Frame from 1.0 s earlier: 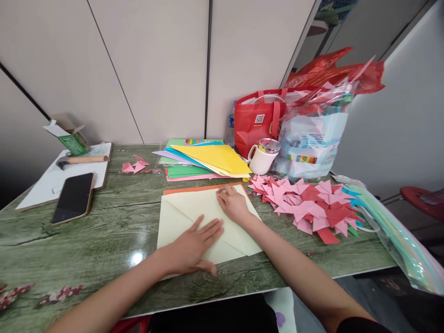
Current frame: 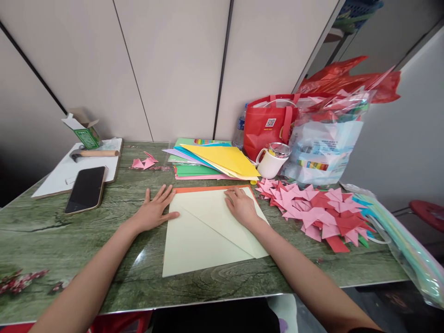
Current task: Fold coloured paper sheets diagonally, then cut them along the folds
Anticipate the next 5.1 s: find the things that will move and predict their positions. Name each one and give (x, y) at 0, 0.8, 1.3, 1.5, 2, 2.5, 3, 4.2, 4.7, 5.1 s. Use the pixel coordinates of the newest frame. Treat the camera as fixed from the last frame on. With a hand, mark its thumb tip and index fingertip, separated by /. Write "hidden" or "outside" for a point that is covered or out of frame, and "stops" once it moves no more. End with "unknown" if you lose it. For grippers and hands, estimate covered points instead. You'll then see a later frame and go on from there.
pale yellow paper sheet: (222, 215) (220, 206) (220, 121) (234, 147) (229, 159) stops
pale yellow paper sheet: (196, 246) (196, 246) (196, 246) (196, 246) (196, 212) (198, 218) (194, 216) (215, 189) (209, 186) (208, 186)
left hand: (179, 213)/(178, 190) (170, 203)/(171, 183) (176, 209)/(178, 193) (177, 210)/(178, 195) (176, 209)/(177, 195) (173, 205)/(177, 195) (166, 198)/(168, 182) (183, 214)/(195, 205) stops
right hand: (228, 198)/(226, 193) (223, 219)/(216, 220) (231, 133)/(224, 132) (221, 156)/(215, 157) (172, 275)/(176, 250) (184, 265)/(166, 255) (197, 214)/(196, 205) (223, 193)/(220, 197) stops

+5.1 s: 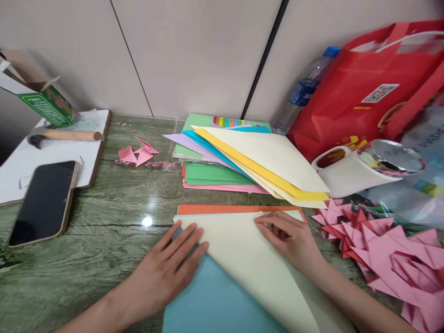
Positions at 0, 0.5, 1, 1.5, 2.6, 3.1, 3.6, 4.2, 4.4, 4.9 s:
pale yellow paper sheet: (260, 265) (261, 265) (262, 265) (262, 265) (262, 266) (262, 266) (262, 266) (262, 263) (261, 263) (266, 258)
left hand: (192, 262)/(209, 247) (192, 262)/(209, 246) (194, 262)/(210, 245) (195, 261)/(210, 245) (195, 260)/(210, 245) (190, 258)/(210, 245) (190, 258)/(210, 244) (191, 259)/(210, 244) (192, 260)/(209, 241) (198, 270)/(205, 231)

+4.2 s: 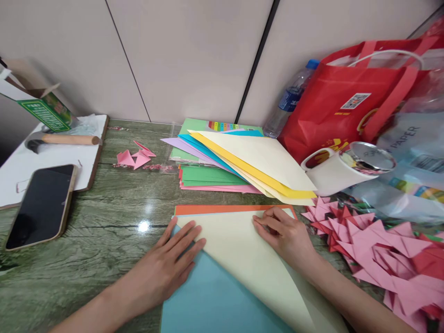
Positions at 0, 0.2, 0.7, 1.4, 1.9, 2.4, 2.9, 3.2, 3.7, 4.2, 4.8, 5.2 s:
pale yellow paper sheet: (257, 261) (256, 261) (260, 254) (255, 241) (256, 238) (254, 240) (244, 238) (244, 236) (241, 231) (242, 236) (248, 227) (326, 31)
left hand: (189, 257)/(207, 242) (189, 258)/(205, 239) (195, 267)/(201, 230) (263, 287)/(260, 245) (262, 303)/(264, 250) outside/(291, 303) outside outside/(289, 328) (180, 249)/(186, 215) (179, 248)/(182, 211) (165, 237)/(153, 202) (174, 238)/(174, 207)
right hand: (259, 221)/(256, 225) (259, 222)/(256, 224) (257, 230)/(254, 220) (256, 227)/(252, 217) (259, 222)/(255, 222) (259, 223)/(258, 220) (256, 223)/(259, 219) (258, 224)/(253, 219) (259, 224)/(254, 219) (258, 242)/(253, 223) (270, 293)/(247, 277) unknown

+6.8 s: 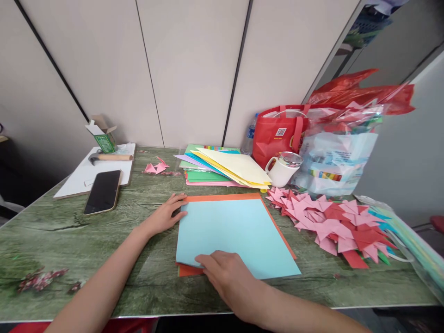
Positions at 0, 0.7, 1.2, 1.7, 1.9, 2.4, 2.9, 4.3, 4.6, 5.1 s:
light blue paper sheet: (230, 235) (224, 229) (237, 223) (235, 221) (232, 219) (229, 213) (227, 211) stops
left hand: (187, 213)/(190, 203) (184, 202)/(192, 189) (204, 228)/(217, 218) (195, 228)/(207, 218) (197, 226)/(206, 218) (194, 227)/(203, 216) (196, 226)/(203, 215) (189, 228)/(203, 218) (188, 226)/(202, 217) (194, 224)/(201, 215)
right hand: (210, 277)/(196, 266) (227, 220)/(230, 222) (238, 214)/(235, 214) (235, 210)/(233, 213) (235, 210)/(232, 209) (235, 209)/(233, 209) stops

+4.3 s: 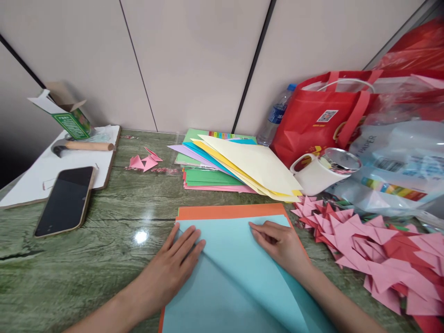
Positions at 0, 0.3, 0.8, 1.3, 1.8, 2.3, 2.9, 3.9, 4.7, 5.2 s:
light blue paper sheet: (250, 261) (250, 260) (249, 260) (249, 260) (250, 260) (250, 260) (250, 261) (254, 263) (268, 272) (267, 272)
left hand: (185, 258)/(205, 244) (184, 255)/(204, 243) (192, 257)/(203, 242) (193, 256)/(203, 242) (192, 257)/(202, 242) (192, 256)/(202, 242) (192, 257)/(203, 242) (199, 262)/(195, 233) (253, 284)/(256, 248) (245, 306)/(259, 253)

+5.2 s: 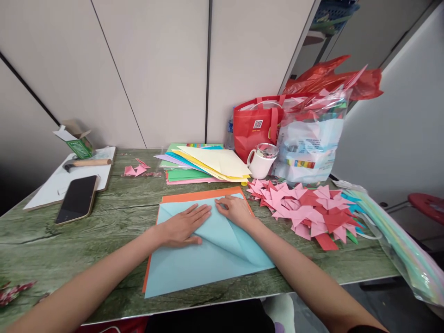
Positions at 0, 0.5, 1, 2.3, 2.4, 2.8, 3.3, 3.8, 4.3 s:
light blue paper sheet: (223, 229) (225, 231) (216, 224) (217, 228) (217, 227) (218, 222) (238, 172) (226, 146) (218, 163)
left hand: (204, 246)/(214, 214) (209, 275)/(223, 232) (248, 329)/(257, 267) (163, 223)/(167, 200) (163, 224)/(167, 200) (165, 217)/(166, 200) (159, 204)/(164, 197) (163, 211)/(168, 202) (164, 210)/(168, 203)
right hand: (217, 204)/(216, 202) (218, 205)/(216, 203) (218, 204)/(216, 203) (218, 205)/(218, 198) (217, 206)/(218, 199) (213, 253)/(203, 246) (235, 154)/(227, 156) (212, 159)/(205, 159) (161, 312)/(163, 280)

